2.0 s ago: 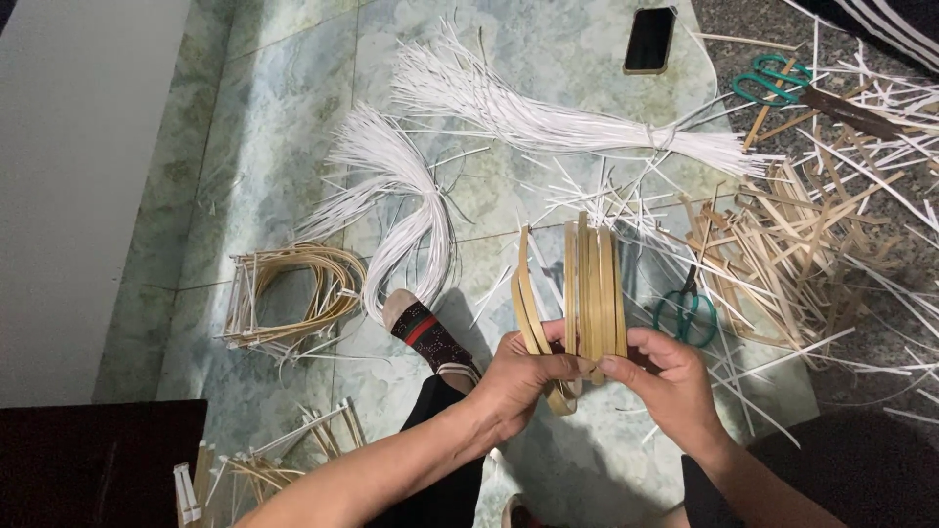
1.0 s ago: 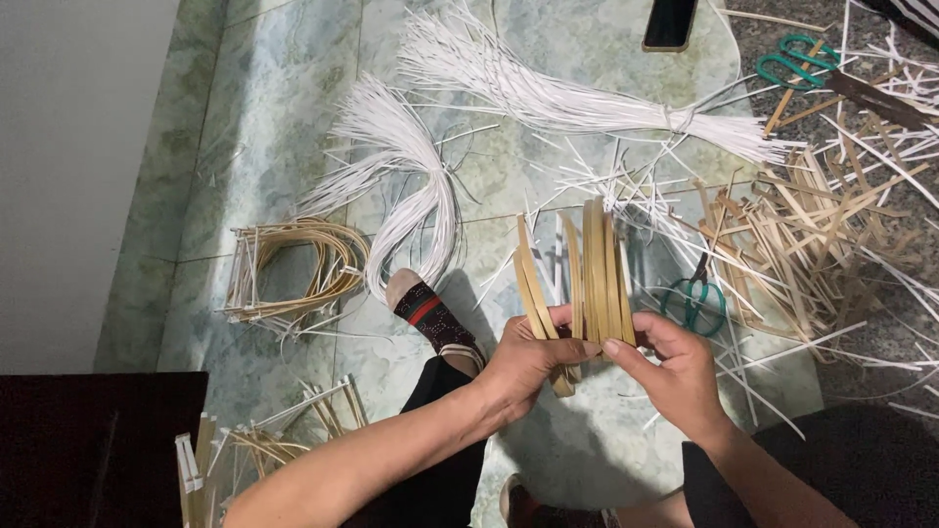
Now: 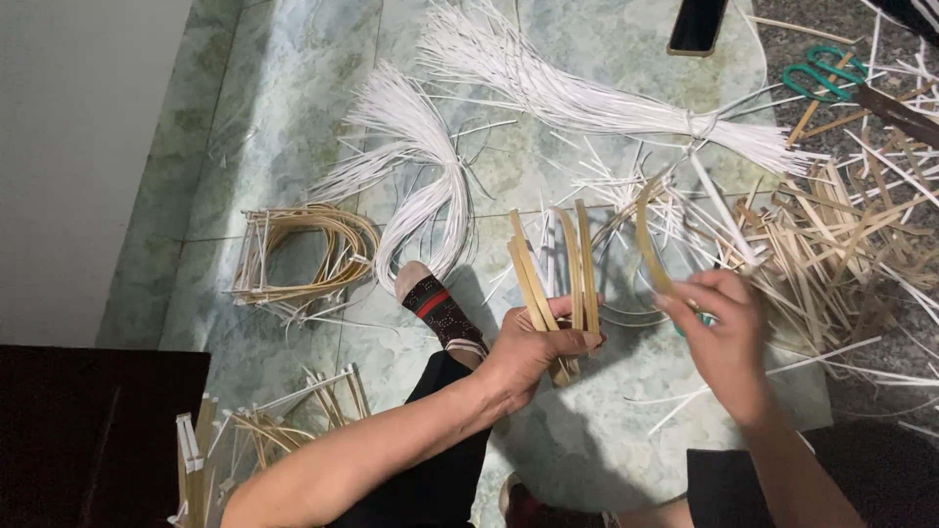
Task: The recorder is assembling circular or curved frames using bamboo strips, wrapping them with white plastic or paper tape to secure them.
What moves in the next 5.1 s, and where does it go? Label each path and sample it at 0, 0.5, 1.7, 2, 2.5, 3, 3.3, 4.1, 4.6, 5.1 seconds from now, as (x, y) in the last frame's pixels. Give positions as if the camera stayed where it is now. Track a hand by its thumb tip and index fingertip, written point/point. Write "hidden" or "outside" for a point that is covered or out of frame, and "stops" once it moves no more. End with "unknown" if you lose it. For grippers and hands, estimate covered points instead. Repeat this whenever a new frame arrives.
bunch of curved bamboo frames: (555, 290) (580, 297) (557, 317) (584, 321) (605, 323) (618, 311) (636, 286) (628, 296) (612, 293) (604, 292)
left hand: (588, 342)/(598, 304) (604, 347)/(616, 320) (561, 290)/(589, 275) (563, 281)/(616, 285) (592, 311)/(627, 302) (610, 327)/(638, 313) (612, 362)/(624, 336) (618, 372)/(629, 347) (609, 350)/(619, 330) (609, 350)/(615, 328)
right hand: (660, 305)/(662, 288) (615, 363)/(608, 339) (640, 318)/(639, 294) (586, 382)/(580, 362) (585, 394)/(579, 373) (596, 382)/(591, 361) (626, 371)/(613, 346) (629, 390)/(614, 351) (673, 354)/(684, 331) (634, 376)/(627, 348)

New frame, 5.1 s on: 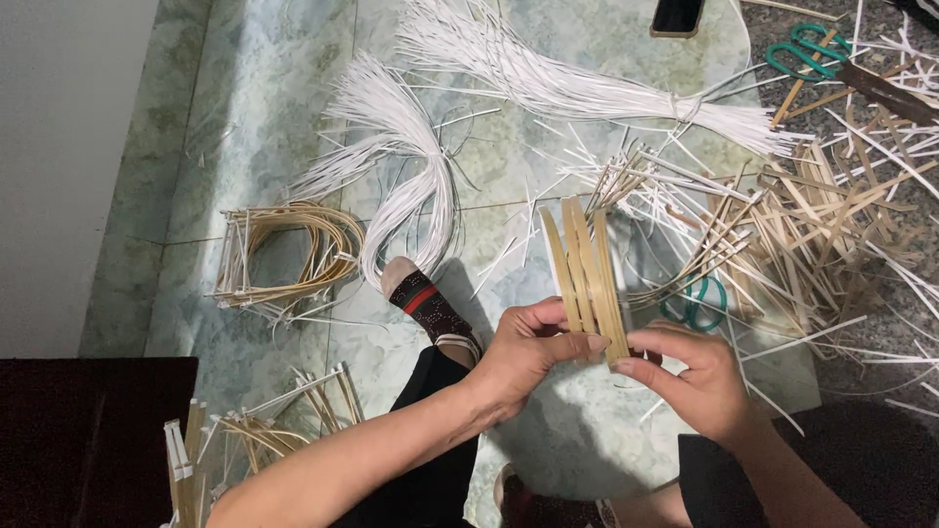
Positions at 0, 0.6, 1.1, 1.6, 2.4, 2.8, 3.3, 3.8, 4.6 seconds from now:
bunch of curved bamboo frames: (590, 286) (591, 286) (594, 285) (598, 285) (604, 293) (608, 295) (609, 287) (604, 328) (663, 253)
curved bamboo frame with white crossbar: hidden hidden hidden hidden (601, 348) (596, 303) (547, 236) (360, 247) hidden
left hand: (596, 344)/(601, 322) (598, 356)/(609, 335) (602, 360)/(611, 338) (605, 364)/(612, 343) (595, 337)/(600, 292) (580, 316)/(601, 292) (581, 289)/(584, 287) (328, 234)/(340, 226) (592, 317)/(607, 282)
right hand: (623, 369)/(615, 341) (622, 376)/(616, 349) (620, 376)/(615, 352) (621, 378)/(615, 355) (620, 361)/(619, 335) (628, 354)/(627, 331) (602, 354)/(617, 331) (655, 371)/(635, 336) (678, 333)/(671, 307)

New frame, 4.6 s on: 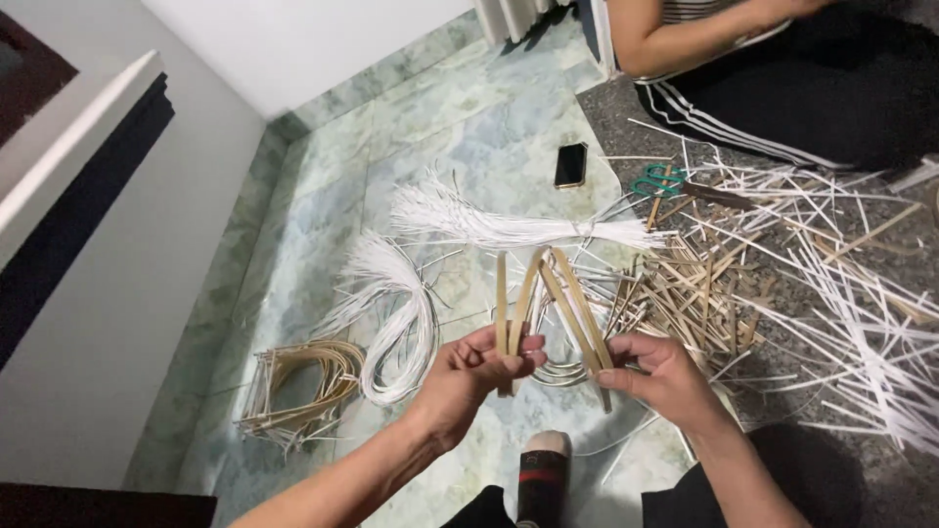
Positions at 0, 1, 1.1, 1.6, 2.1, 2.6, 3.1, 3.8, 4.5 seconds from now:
bunch of curved bamboo frames: (578, 320) (613, 365) (603, 391) (574, 391) (578, 431) (581, 424) (577, 439) (554, 431) (556, 432)
curved bamboo frames with white crossbars: (514, 315) (490, 303) stops
left hand: (518, 361)/(529, 337) (538, 332)/(528, 292) (552, 343)/(555, 311) (540, 383)/(547, 387) (536, 411)/(546, 417) (537, 417)/(546, 432) (525, 435)/(538, 434) (527, 428)/(542, 432) (532, 438)/(544, 437)
right hand: (602, 380)/(594, 361) (654, 415)/(642, 397) (639, 425)/(624, 407) (591, 422)/(600, 394) (606, 425)/(609, 420) (618, 427)/(622, 414) (617, 443)/(617, 431) (578, 439)/(567, 421) (574, 447)/(570, 446)

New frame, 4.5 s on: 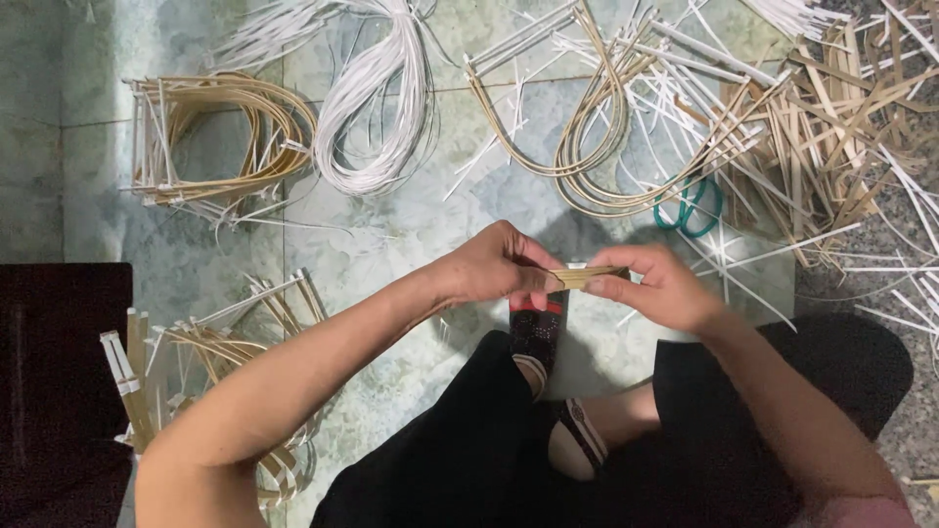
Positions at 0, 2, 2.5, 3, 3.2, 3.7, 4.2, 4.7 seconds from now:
bunch of curved bamboo frames: (578, 276) (567, 284) (561, 275) (556, 267) (554, 265) (584, 305) (602, 302) (604, 300)
white wrapping strip: hidden hidden hidden outside outside (604, 429) (593, 352) (611, 388)
left hand: (549, 286)/(564, 285) (471, 279)/(479, 277) unknown
right hand: (594, 294)/(587, 288) (714, 333)/(720, 294) outside outside outside (588, 359)/(559, 350) (598, 315)/(599, 269) (597, 323)/(586, 311)

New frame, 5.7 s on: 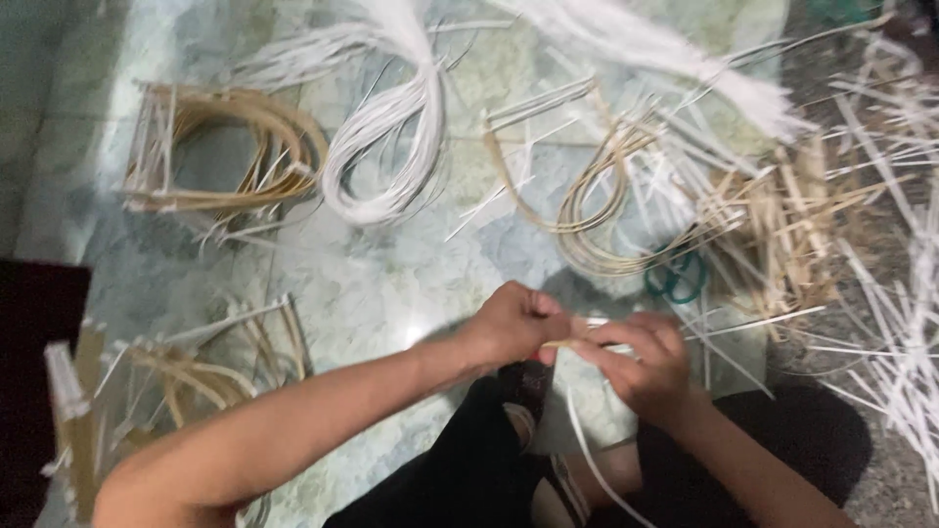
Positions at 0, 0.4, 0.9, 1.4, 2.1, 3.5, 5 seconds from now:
white wrapping strip: (580, 428) (580, 436) (650, 448) (684, 349) (569, 345) (603, 274) (545, 375)
left hand: (575, 328)/(567, 341) (574, 339)/(571, 336) (570, 339)/(573, 335) (576, 348)/(581, 339) (564, 345)/(564, 345) (557, 340)/(554, 342) (563, 337)/(557, 345)
right hand: (585, 354)/(577, 340) (853, 295)/(854, 283) (582, 373)/(586, 374) (589, 305)/(586, 297) (747, 179)/(781, 129) (673, 205)/(664, 241) (590, 329)/(595, 329)

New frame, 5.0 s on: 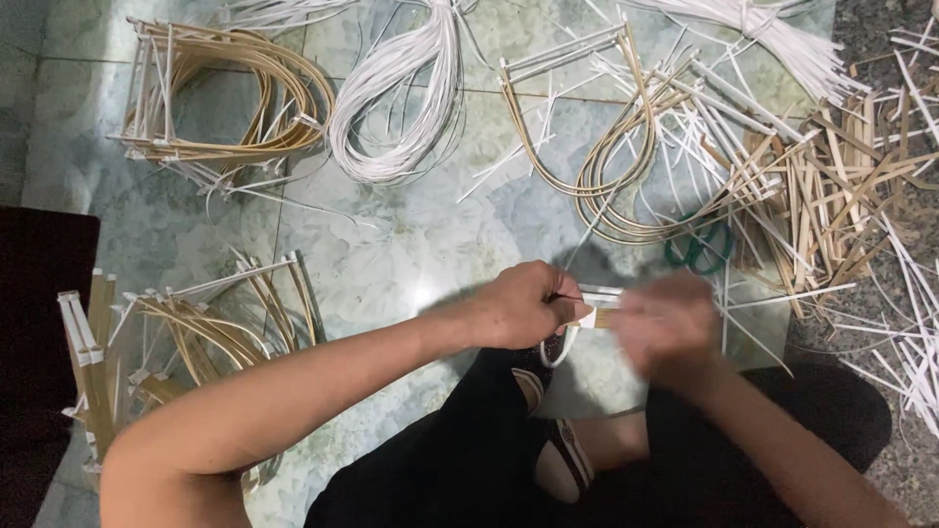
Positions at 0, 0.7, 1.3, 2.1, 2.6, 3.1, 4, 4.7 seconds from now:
bunch of curved bamboo frames: (596, 312) (598, 318) (591, 313) (593, 320) (599, 320) (590, 315) (594, 315) (573, 309)
white wrapping strip: (560, 349) (574, 335) (572, 344) (570, 326) (613, 268) (595, 445) (581, 317) (596, 381)
left hand: (582, 310)/(574, 319) (575, 321)/(585, 307) (578, 308)/(568, 319) (569, 330)/(580, 324) (570, 314)/(573, 315) (577, 314)/(566, 320) (579, 333)/(588, 312) (575, 329)/(572, 318)
right hand: (610, 304)/(616, 303) (591, 278)/(597, 282) (606, 325)/(603, 315) (597, 267)/(604, 269) (615, 244)/(625, 257) (581, 342)/(593, 337) (630, 316)/(632, 312) (580, 299)/(573, 289)

